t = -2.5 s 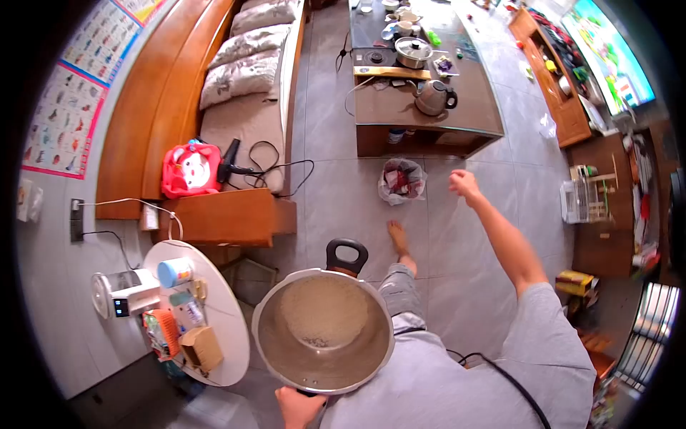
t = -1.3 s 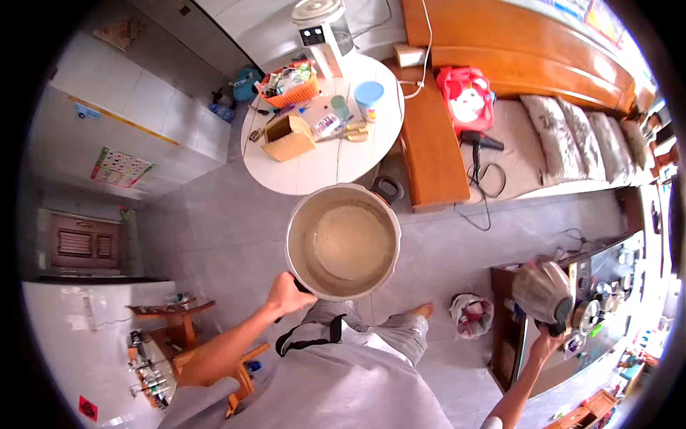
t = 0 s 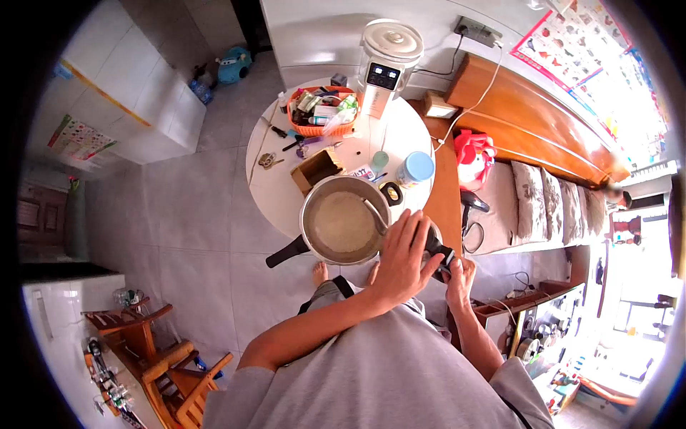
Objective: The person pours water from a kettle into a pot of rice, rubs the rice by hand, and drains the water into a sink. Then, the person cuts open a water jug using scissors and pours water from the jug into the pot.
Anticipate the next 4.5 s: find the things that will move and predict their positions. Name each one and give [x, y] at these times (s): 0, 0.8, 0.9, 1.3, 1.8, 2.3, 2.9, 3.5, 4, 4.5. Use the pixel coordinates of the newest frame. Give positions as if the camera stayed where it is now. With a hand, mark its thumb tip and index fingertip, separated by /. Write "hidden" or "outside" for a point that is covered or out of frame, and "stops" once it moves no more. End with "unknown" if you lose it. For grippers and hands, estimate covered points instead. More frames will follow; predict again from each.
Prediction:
steel kettle with black handle: [427, 245] [413, 252] [411, 252] [403, 259] [414, 278] [423, 258] [416, 252] [406, 232] [400, 256] [404, 232]
left hand: [437, 255]/[428, 217] [372, 224]/[391, 217] [371, 225]/[390, 216] [367, 229]/[380, 217] [339, 239]/[349, 229] [308, 272]/[314, 265] [304, 267]/[308, 259] [304, 273]/[309, 265] [306, 270]/[310, 262] [302, 275]/[305, 266]
right hand: [454, 256]/[451, 274] [449, 261]/[448, 282] [440, 269]/[445, 280] [440, 276]/[433, 291] [434, 291]/[433, 307] [425, 260]/[448, 264] [411, 257]/[439, 255] [398, 229]/[427, 228] [390, 251]/[417, 245] [390, 224]/[415, 216]

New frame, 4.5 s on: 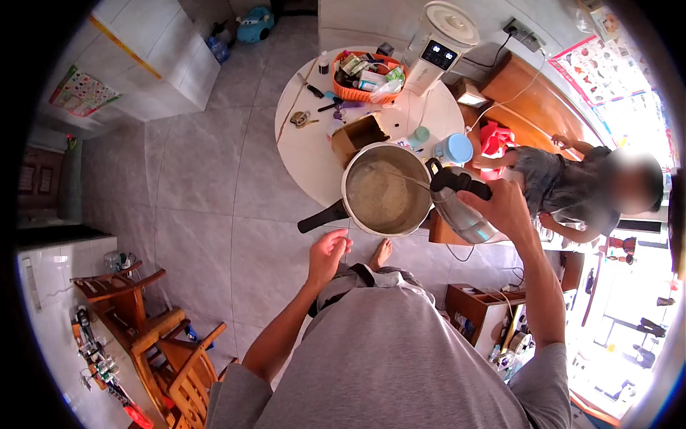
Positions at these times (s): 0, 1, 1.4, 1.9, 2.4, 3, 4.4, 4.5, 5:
steel kettle with black handle: [463, 205] [454, 228] [456, 215] [455, 223] [469, 204] [480, 203] [458, 199] [455, 200] [451, 206]
left hand: [343, 239]/[345, 230] [620, 240]/[613, 236] [473, 125]/[468, 90] [324, 236]/[321, 224] [335, 222]/[333, 210] [334, 231]/[332, 220] [333, 245]/[332, 233] [333, 247]/[332, 234] [340, 250]/[340, 237]
right hand: [461, 194]/[479, 190] [448, 202]/[460, 187] [455, 205]/[475, 205] [448, 211]/[472, 209] [461, 186]/[485, 183] [462, 188]/[494, 170] [424, 181]/[454, 160] [420, 184]/[448, 164] [464, 211]/[474, 209]

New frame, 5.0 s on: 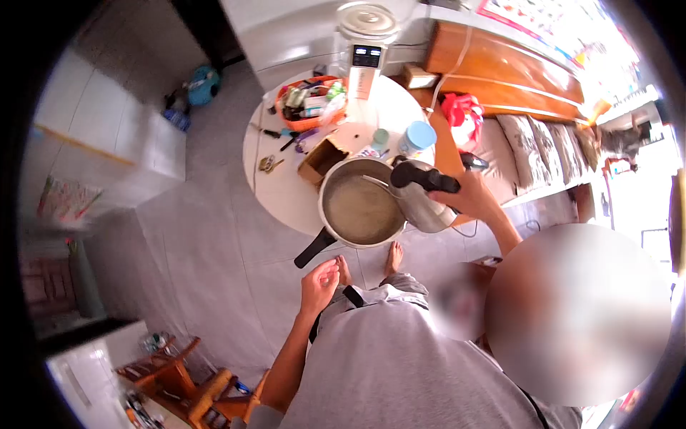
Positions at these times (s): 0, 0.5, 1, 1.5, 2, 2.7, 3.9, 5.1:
metal pressure cooker pot with black handles: [361, 203] [361, 203] [361, 203] [361, 203] [361, 203] [365, 203] [217, 267] [139, 134]
steel kettle with black handle: [422, 196] [482, 284] [521, 289] [524, 287] [530, 283] hidden hidden hidden
left hand: [337, 272]/[334, 260] [371, 278]/[371, 266] [402, 313]/[396, 304] [421, 316]/[414, 309] [332, 275]/[305, 257] [338, 257]/[337, 252] [233, 332]/[236, 326] [126, 176]/[130, 178]
right hand: [434, 197]/[446, 191] [486, 293]/[486, 293] [526, 286]/[517, 301] [519, 284]/[511, 287] [468, 242]/[466, 238] [344, 239]/[338, 230] [248, 298]/[235, 288] [159, 154]/[158, 153]

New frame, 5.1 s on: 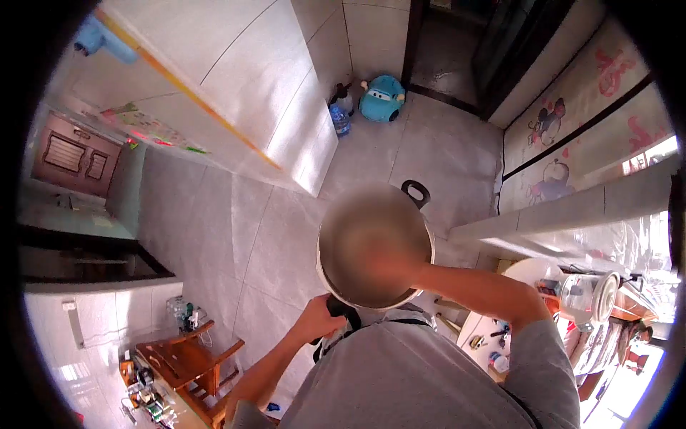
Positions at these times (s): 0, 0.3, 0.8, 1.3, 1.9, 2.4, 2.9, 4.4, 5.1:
metal pressure cooker pot with black handles: [375, 247] [370, 165] [366, 93] [357, 88] [345, 135] [346, 155] hidden [101, 265] [84, 217]
clear blue plastic water jug: [339, 119] [339, 119] [339, 119] [339, 119] [335, 122] [345, 125] hidden [198, 212] [159, 185]
left hand: [342, 319]/[340, 313] [329, 222]/[331, 217] [337, 126]/[336, 129] [347, 108]/[343, 111] [339, 153]/[334, 156] [350, 175]/[346, 179] unknown
right hand: [375, 267]/[368, 257] [365, 182]/[358, 175] [353, 124]/[351, 108] [360, 103]/[357, 104] [340, 118]/[338, 118] [350, 125]/[352, 123] unknown

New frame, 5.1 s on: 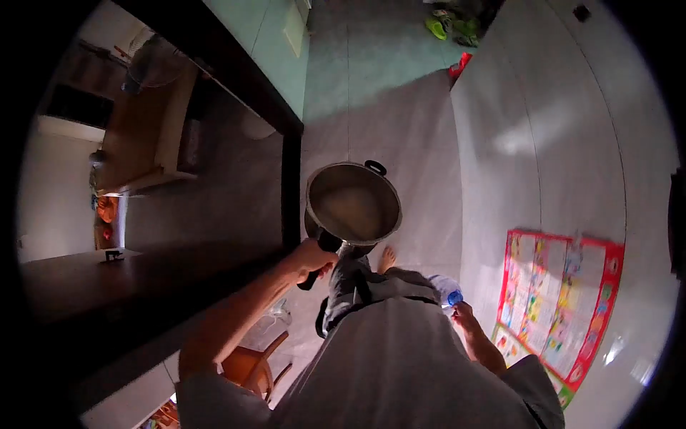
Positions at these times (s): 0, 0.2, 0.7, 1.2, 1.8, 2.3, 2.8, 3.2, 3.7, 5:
metal pressure cooker pot with black handles: [353, 206] [361, 124] [384, 2] outside outside [546, 3] [586, 36] [604, 54] [622, 71] [640, 90]
clear blue plastic water jug: [445, 292] [449, 228] [453, 92] [451, 40] [470, 27] [506, 32] [552, 68] [598, 75] hidden [646, 101]
left hand: [337, 261]/[330, 265] [344, 169]/[337, 169] [365, 18]/[362, 23] outside outside outside [571, 18]/[568, 14] [593, 39]/[591, 36] [616, 61]/[614, 58] [638, 83]/[636, 83]
right hand: [451, 304]/[450, 302] [462, 249]/[463, 249] [470, 114]/[471, 114] [460, 59]/[458, 60] [464, 37]/[462, 37] [496, 35]/[498, 35] [544, 72]/[544, 73] [590, 76]/[591, 77] [619, 87]/[618, 89] [644, 105]/[644, 106]

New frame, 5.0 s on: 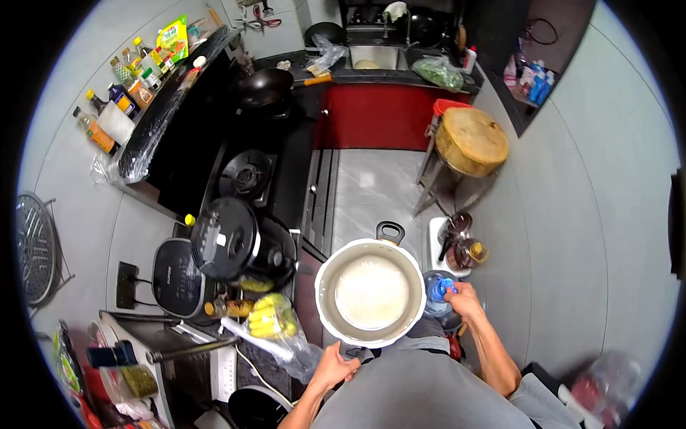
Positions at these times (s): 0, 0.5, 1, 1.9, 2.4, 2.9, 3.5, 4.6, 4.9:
metal pressure cooker pot with black handles: [370, 292] [291, 149] [236, 112] [259, 27] [343, 27] [363, 29] [373, 31] [366, 33] [364, 33]
clear blue plastic water jug: [437, 293] [374, 101] [287, 51] [301, 64] [318, 40] [318, 40] [318, 40] hidden hidden
left hand: [359, 362]/[352, 352] [327, 207]/[320, 209] [269, 133]/[264, 140] [283, 31]/[270, 36] [350, 38]/[345, 40] [361, 35]/[360, 39] [374, 35]/[374, 40] [372, 34]/[371, 34] [372, 35]/[370, 36]
right hand: [444, 298]/[445, 297] [380, 143]/[380, 143] [286, 80]/[285, 82] [288, 84]/[272, 83] [366, 28]/[365, 32] [385, 33]/[384, 30] [393, 37]/[393, 33] [387, 40]/[382, 42] [385, 44]/[381, 45]

